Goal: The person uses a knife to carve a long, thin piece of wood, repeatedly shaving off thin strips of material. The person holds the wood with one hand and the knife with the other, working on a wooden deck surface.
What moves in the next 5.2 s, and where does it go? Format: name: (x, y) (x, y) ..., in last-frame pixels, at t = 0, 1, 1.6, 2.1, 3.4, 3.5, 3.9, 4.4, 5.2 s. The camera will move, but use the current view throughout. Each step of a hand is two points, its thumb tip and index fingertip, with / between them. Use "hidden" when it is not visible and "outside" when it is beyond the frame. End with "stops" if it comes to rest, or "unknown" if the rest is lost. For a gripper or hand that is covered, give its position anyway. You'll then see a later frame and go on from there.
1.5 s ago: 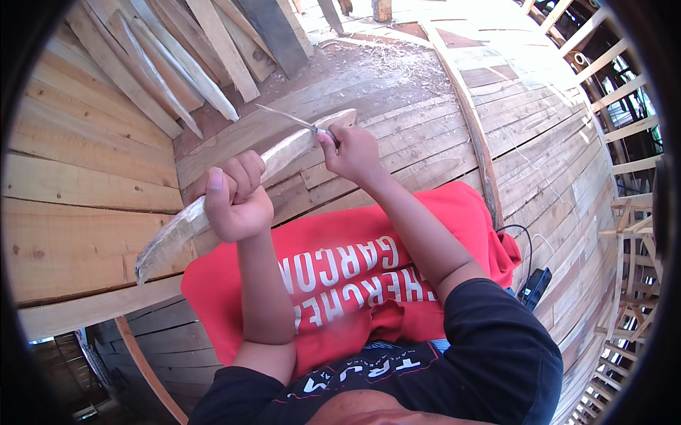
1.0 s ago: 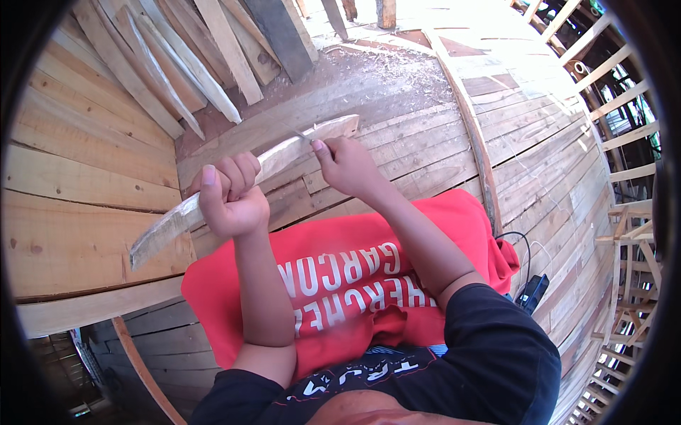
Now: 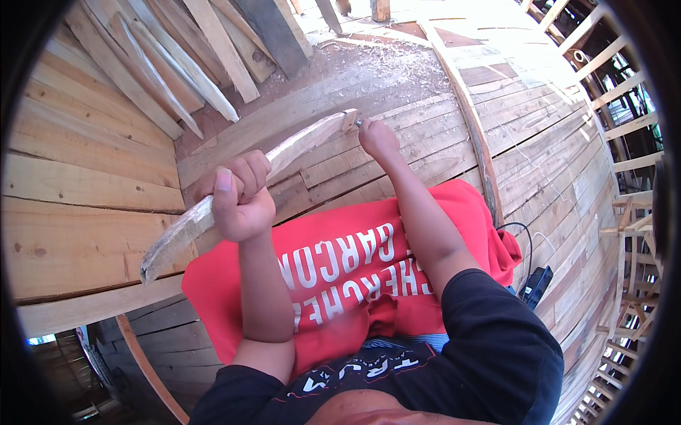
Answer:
long thin pale wooden stick: (270, 161) (273, 163) (284, 161) (312, 118) (287, 94) (294, 94) (306, 88) (315, 89) (306, 80)
thin-bladed carving knife: (355, 122) (311, 131) (335, 125) (313, 100) (322, 88) (328, 79) (339, 91) stops
left hand: (221, 174)/(227, 203) (232, 179)/(234, 205) (242, 170)/(237, 196) (273, 86)/(259, 124) (245, 47)/(235, 89) (253, 44)/(242, 85) (276, 37)/(260, 79) (298, 35)/(280, 76) (317, 38)/(295, 79)
right hand: (365, 115)/(365, 134) (335, 124)/(338, 144) (352, 122)/(351, 137) (348, 105)/(341, 125) (336, 100)/(332, 115) (338, 99)/(334, 112) (351, 105)/(346, 119) (348, 111)/(348, 119) (345, 107)/(344, 120)

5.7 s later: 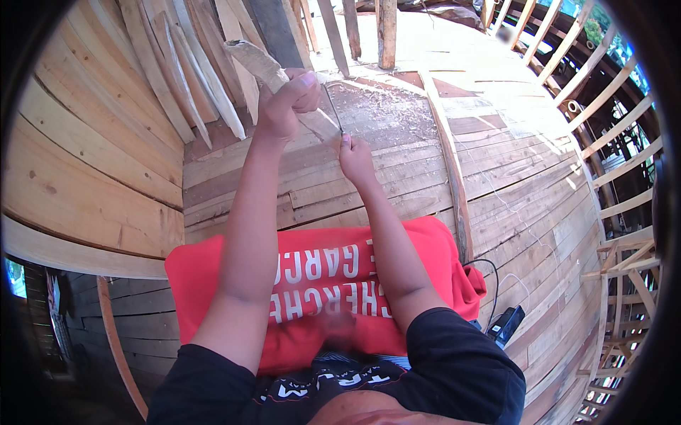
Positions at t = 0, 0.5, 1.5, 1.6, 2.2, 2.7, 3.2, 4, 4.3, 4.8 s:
long thin pale wooden stick: (298, 103) (296, 112) (302, 111) (294, 114) (301, 114) (308, 117) (302, 119) (292, 127) (295, 126) (303, 124)
thin-bladed carving knife: (338, 122) (328, 130) (347, 141) (329, 128) (326, 123) (332, 125) (329, 126) (325, 130) (331, 137) (325, 129)
left hand: (308, 75)/(286, 102) (300, 85)/(280, 110) (291, 70)/(273, 97) (282, 74)/(267, 101) (286, 72)/(271, 102) (302, 79)/(283, 106) (294, 79)/(276, 108) (275, 94)/(261, 123) (278, 95)/(263, 124) (285, 88)/(267, 117)
right hand: (345, 137)/(344, 155) (336, 138)/(336, 150) (350, 150)/(346, 164) (335, 141)/(331, 156) (332, 136)/(328, 148) (337, 136)/(334, 146) (337, 141)/(338, 150) (330, 142)/(331, 154) (337, 143)/(337, 157) (335, 135)/(331, 148)

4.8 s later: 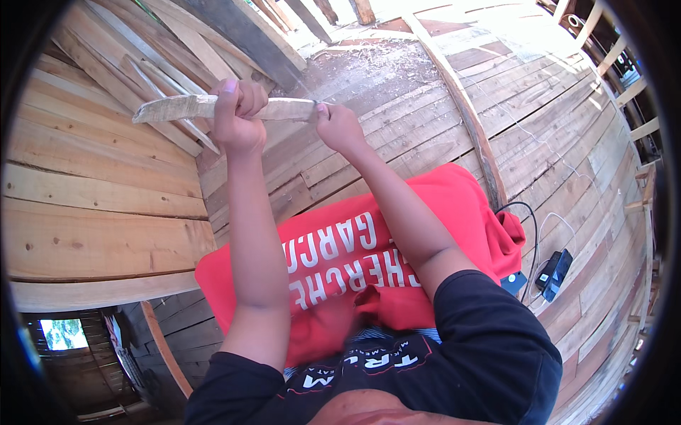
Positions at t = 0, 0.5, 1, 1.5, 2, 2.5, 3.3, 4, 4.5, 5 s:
long thin pale wooden stick: (265, 108) (267, 105) (257, 116) (259, 112) (258, 119) (252, 128) (252, 122) (279, 93) (270, 88) (264, 99)
thin-bladed carving knife: (313, 101) (340, 109) (303, 106) (343, 106) (350, 115) (313, 117) (318, 118) (345, 105) (320, 104) (323, 109)
left hand: (231, 82)/(229, 114) (233, 75)/(233, 107) (215, 97)/(217, 127) (220, 93)/(216, 123) (230, 116)/(227, 136) (202, 113)/(213, 140) (212, 99)/(215, 123) (240, 59)/(233, 69) (239, 53)/(235, 75) (230, 71)/(230, 95)
right hand: (324, 104)/(326, 118) (346, 111)/(348, 124) (316, 112)/(321, 124) (348, 116)/(351, 124) (354, 126)/(357, 136) (319, 121)/(325, 138) (320, 118)/(324, 131) (350, 116)/(348, 130) (329, 108)/(332, 125) (334, 112)/(338, 126)

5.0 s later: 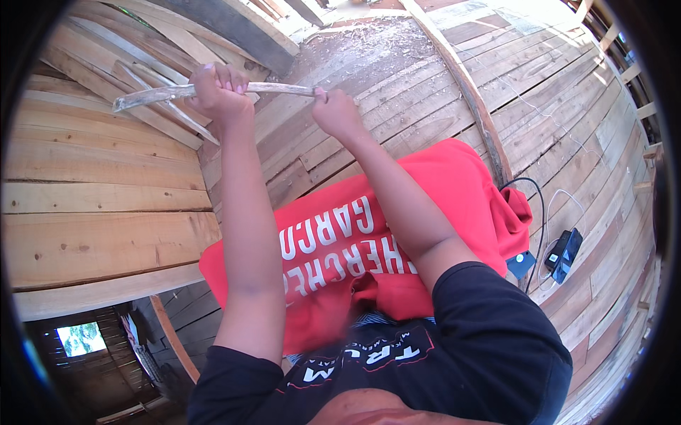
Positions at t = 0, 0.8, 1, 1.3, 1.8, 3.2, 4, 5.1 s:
long thin pale wooden stick: (247, 87) (270, 72) (263, 76) (265, 73) (255, 80) (251, 154) (166, 214) (168, 210)
thin-bladed carving knife: (314, 91) (333, 75) (335, 85) (337, 77) (328, 83) (329, 114) (310, 137) (362, 148)
left hand: (210, 64)/(213, 87) (243, 36)/(246, 52) (236, 35)/(240, 52) (237, 34)/(240, 49) (228, 44)/(233, 62) (226, 149)/(235, 170) (145, 217)/(159, 231) (147, 204)/(159, 221)
right hand: (325, 94)/(331, 107) (345, 94)/(350, 106) (346, 95)/(348, 115) (346, 88)/(351, 106) (339, 93)/(345, 114) (333, 118)/(344, 128) (347, 151)/(318, 133) (396, 139)/(368, 139)

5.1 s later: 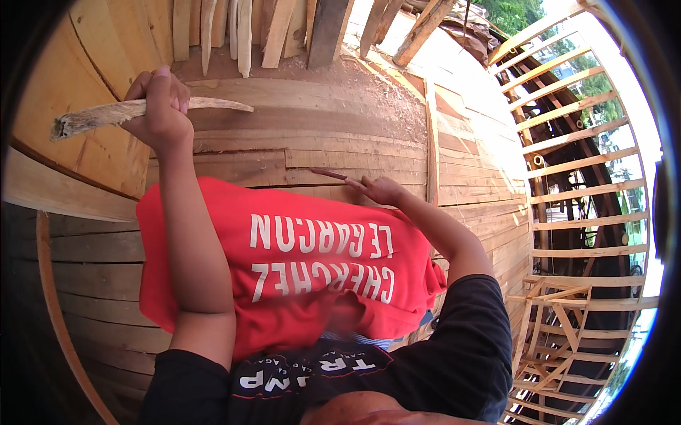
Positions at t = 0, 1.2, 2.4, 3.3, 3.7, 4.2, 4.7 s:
long thin pale wooden stick: (186, 103) (194, 98) (197, 83) (190, 93) (192, 108) (263, 112) (308, 115)
thin-bladed carving knife: (337, 176) (341, 109) (356, 87) (386, 122) (400, 144) (341, 144) (313, 123)
left hand: (163, 69)/(159, 106) (172, 64)/(168, 104) (176, 47)/(165, 90) (163, 55)/(151, 93) (164, 77)/(157, 113) (224, 91)/(217, 122) (283, 87)/(269, 117)
right hand: (369, 187)/(349, 173) (356, 135)/(347, 118) (360, 108)/(363, 95) (395, 147)/(393, 124) (399, 161)/(400, 152) (338, 151)/(337, 153) (323, 129)/(320, 151)

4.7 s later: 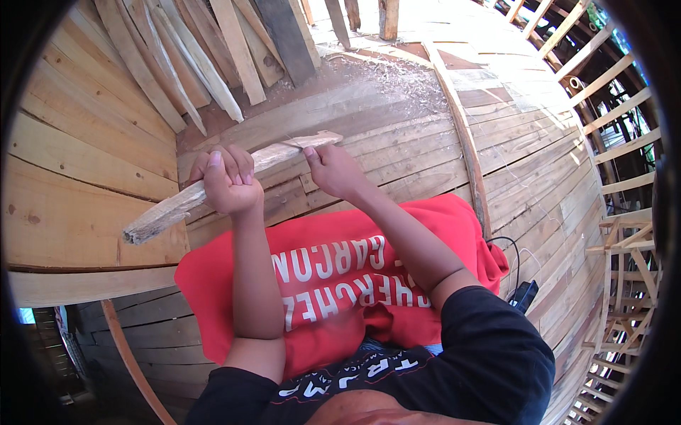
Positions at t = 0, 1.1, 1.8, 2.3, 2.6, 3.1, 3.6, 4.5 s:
long thin pale wooden stick: (253, 163) (251, 164) (244, 163) (236, 168) (235, 168) (239, 164) (242, 162) (244, 159)
thin-bladed carving knife: (298, 147) (333, 133) (333, 129) (300, 135) (306, 134) (329, 132) stops
right hand: (309, 149)/(319, 169) (340, 144)/(345, 161) (341, 140)/(346, 157) (315, 144)/(322, 160) (322, 141)/(329, 157) (336, 141)/(343, 155) stops

